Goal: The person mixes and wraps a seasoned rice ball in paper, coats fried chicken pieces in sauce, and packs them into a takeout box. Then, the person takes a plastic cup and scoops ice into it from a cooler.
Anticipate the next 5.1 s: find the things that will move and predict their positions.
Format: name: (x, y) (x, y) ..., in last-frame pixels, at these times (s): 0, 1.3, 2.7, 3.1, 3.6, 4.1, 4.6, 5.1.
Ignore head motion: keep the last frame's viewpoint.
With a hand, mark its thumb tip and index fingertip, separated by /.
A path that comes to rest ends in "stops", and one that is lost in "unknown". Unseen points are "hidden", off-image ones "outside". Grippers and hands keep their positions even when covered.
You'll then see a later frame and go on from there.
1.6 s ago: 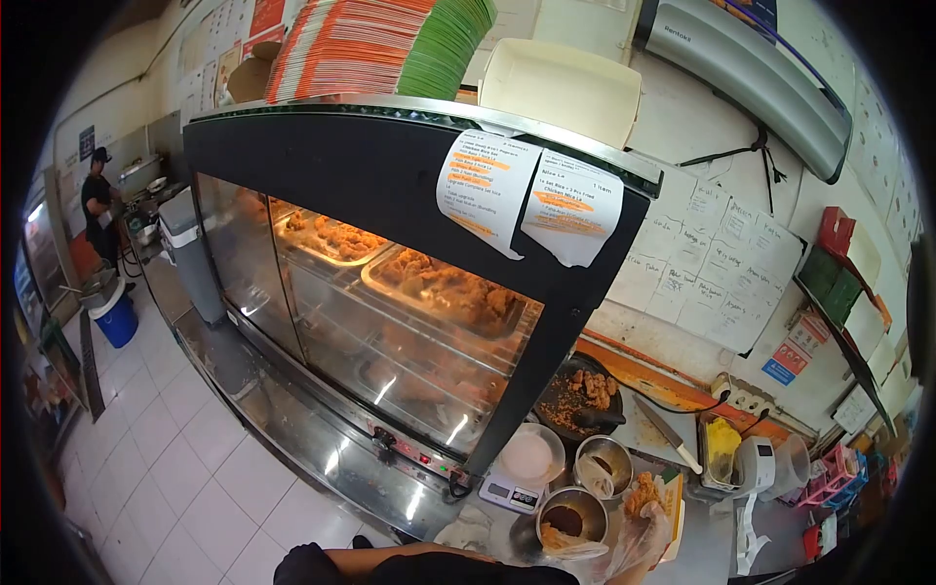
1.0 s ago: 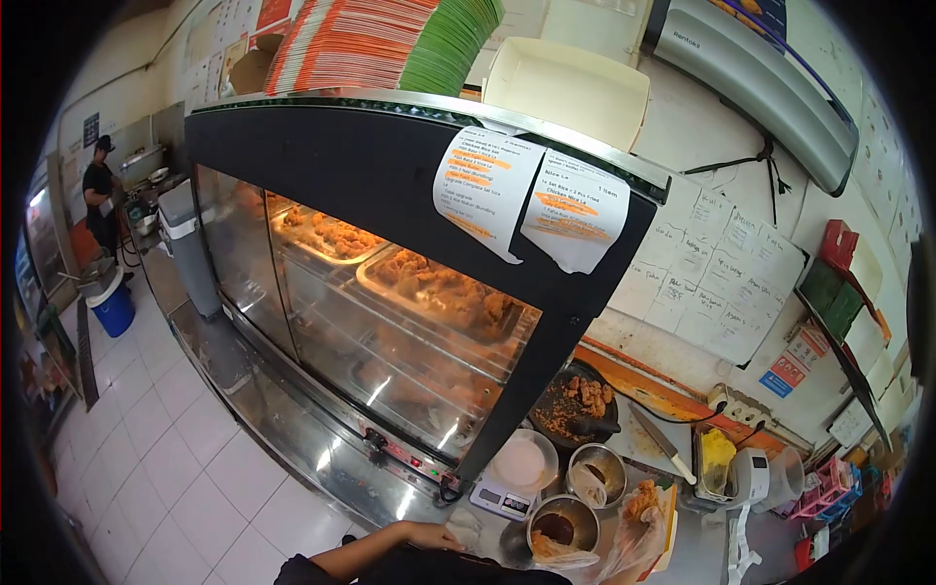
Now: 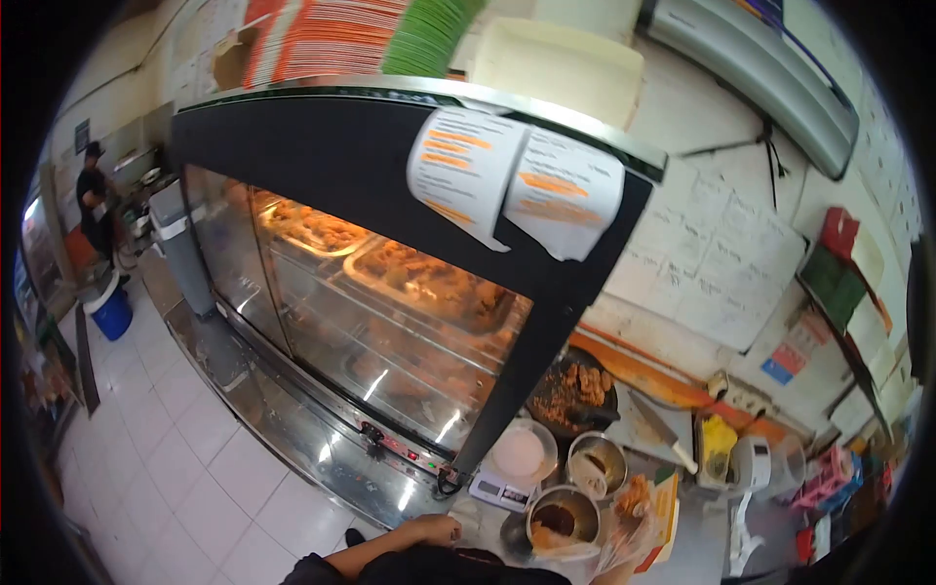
sauce-stained plastic glove: (563, 546) (563, 546) (563, 540) (567, 530) (568, 526) (563, 528) (580, 528) (568, 532)
left hand: (450, 548)/(457, 539) (447, 552)/(450, 537) (542, 392)/(515, 398) (562, 539)/(553, 533) (555, 528)/(548, 522) (569, 537)/(559, 531) (567, 560)/(556, 549) (557, 577)/(553, 575)

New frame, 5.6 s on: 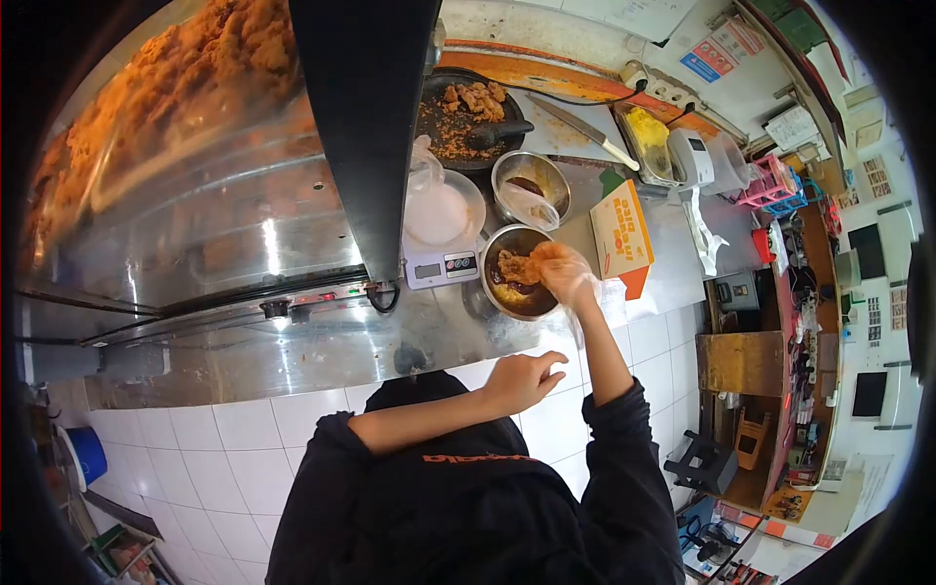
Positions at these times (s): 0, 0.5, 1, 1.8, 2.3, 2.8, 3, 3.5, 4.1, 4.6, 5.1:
left hand: (562, 373)/(564, 360) (449, 389)/(453, 381) (431, 375)/(435, 368) (440, 374)/(443, 368) (439, 376)/(441, 370) stops
right hand: (535, 259)/(530, 246) (535, 269)/(527, 260) (510, 286)/(521, 274) (503, 270)/(518, 258) (544, 274)/(550, 266) (539, 272)/(538, 267) (534, 273)/(536, 266) (533, 277)/(536, 272) (520, 306)/(514, 278) (507, 294)/(517, 283) (511, 273)/(508, 261)

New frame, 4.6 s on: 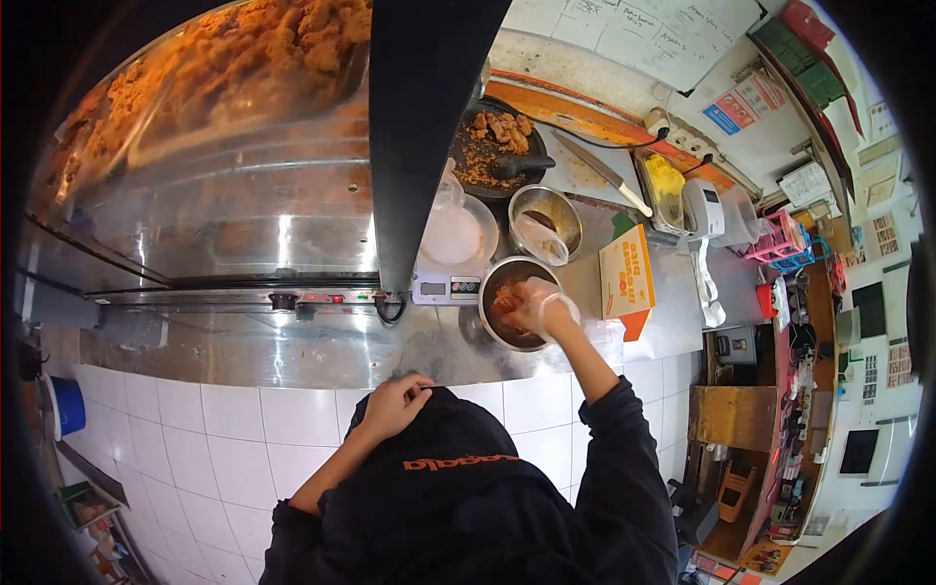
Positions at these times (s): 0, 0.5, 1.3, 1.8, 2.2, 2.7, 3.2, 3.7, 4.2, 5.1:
left hand: (428, 394)/(429, 386) (430, 395)/(431, 386) (440, 390)/(442, 382) (494, 324)/(488, 321) (496, 321)/(491, 325) (495, 327)/(490, 331) stops
right hand: (510, 321)/(521, 312) (516, 302)/(514, 290) (518, 315)/(523, 310) (537, 290)/(531, 284) (517, 301)/(522, 283) (513, 312)/(518, 293) (541, 297)/(537, 284) (507, 320)/(520, 306) (507, 299)/(522, 294) (502, 311)/(508, 300)

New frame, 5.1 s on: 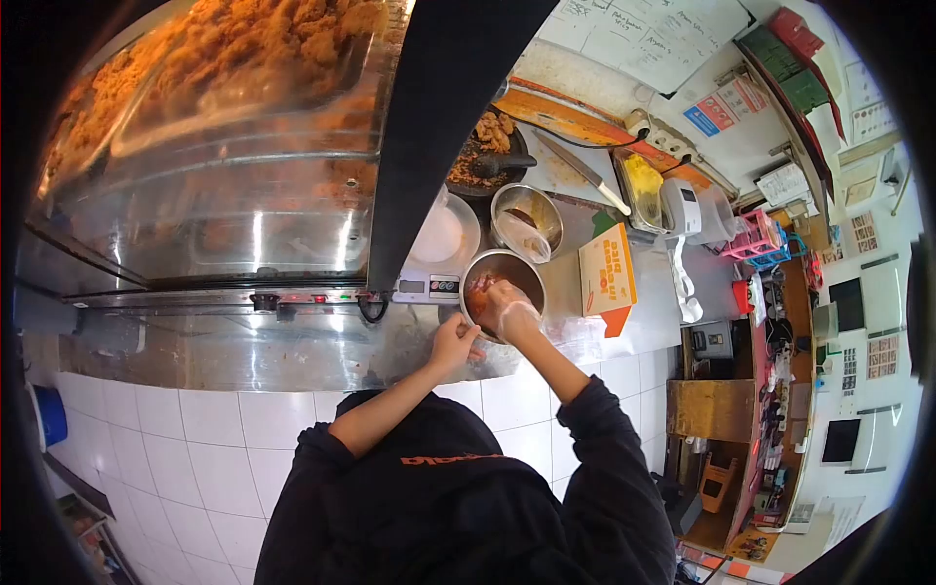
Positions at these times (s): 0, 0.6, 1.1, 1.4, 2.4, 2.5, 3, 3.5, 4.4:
left hand: (478, 327)/(472, 329) (476, 327)/(470, 329) (477, 327)/(472, 331) (475, 327)/(471, 329) (474, 331)/(470, 333) (475, 331)/(471, 334) (497, 346)/(488, 345) (539, 359)/(524, 361) (534, 383)/(528, 386)
right hand: (486, 309)/(492, 298) (513, 303)/(498, 286) (489, 303)/(496, 295) (519, 303)/(519, 287) (509, 302)/(510, 297) (499, 312)/(509, 307) (525, 298)/(522, 291) (536, 296)/(512, 287) (487, 318)/(481, 293)

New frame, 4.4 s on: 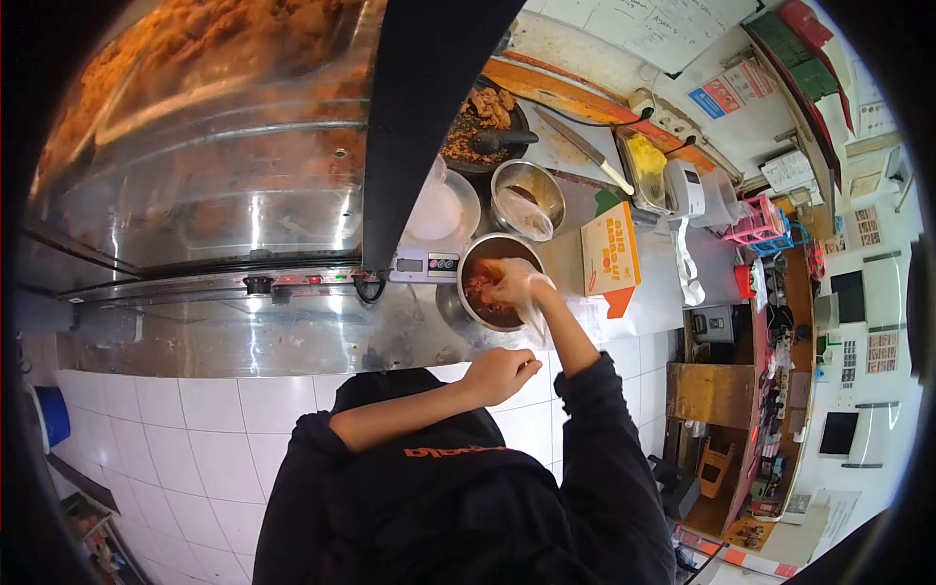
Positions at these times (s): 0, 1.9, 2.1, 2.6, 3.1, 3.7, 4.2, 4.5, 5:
steel bowl of red sauce: (500, 282) (493, 305) (495, 302) (502, 297) (592, 272) (674, 199) (618, 190) (599, 207) (582, 223)
fried chicken piece: (488, 285) (488, 303) (492, 303) (490, 296) (566, 269) (691, 193) (666, 221) (614, 241) (609, 238)
left hand: (537, 365)/(530, 368) (479, 331)/(481, 345) (456, 327)/(456, 335) (465, 305)/(460, 305) (557, 281)/(550, 283) (674, 194)/(668, 196) (616, 203)/(612, 208) (595, 228)/(592, 231) (578, 253)/(575, 254)
right hand: (488, 297)/(482, 271) (497, 321)/(475, 303) (493, 305)/(493, 287) (497, 296)/(500, 281) (589, 273)/(590, 251) (718, 198)/(713, 186) (690, 220)/(681, 207) (637, 236)/(628, 225) (633, 234)/(625, 225)

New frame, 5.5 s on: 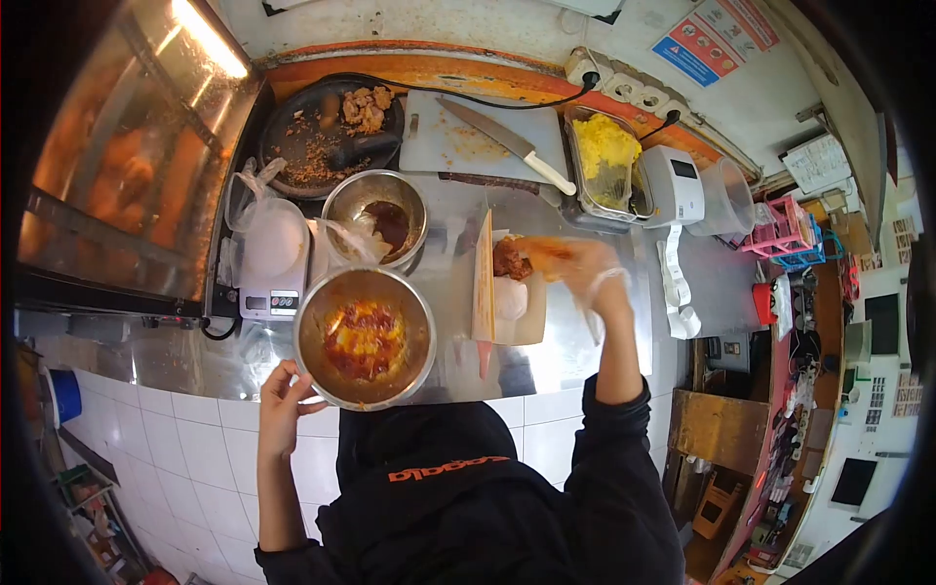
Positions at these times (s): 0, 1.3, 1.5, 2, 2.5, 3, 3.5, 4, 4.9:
steel bowl of red sauce: (364, 338) (341, 338) (341, 338) (341, 338) (341, 338) (341, 338) (341, 338) (341, 338) (282, 365)
sauce-stained plastic glove: hidden (357, 353) (344, 359) (364, 356) (364, 356) (364, 356) (364, 356) (364, 356) (277, 372)
left hand: (307, 375)/(304, 379) (339, 399)/(355, 375) (320, 378)/(345, 359) (439, 356)/(438, 359) (511, 337)/(456, 320) (487, 361)/(457, 338) (384, 452)/(370, 442) (318, 468)/(312, 475) (253, 395)/(257, 400)
right hand: (544, 259)/(535, 245) (356, 361)/(346, 353) (357, 451)/(342, 414) (544, 239)/(546, 227) (532, 215)/(513, 230) (580, 218)/(555, 214) (621, 509)/(507, 559) (390, 394)/(373, 379) (267, 337)/(271, 337)

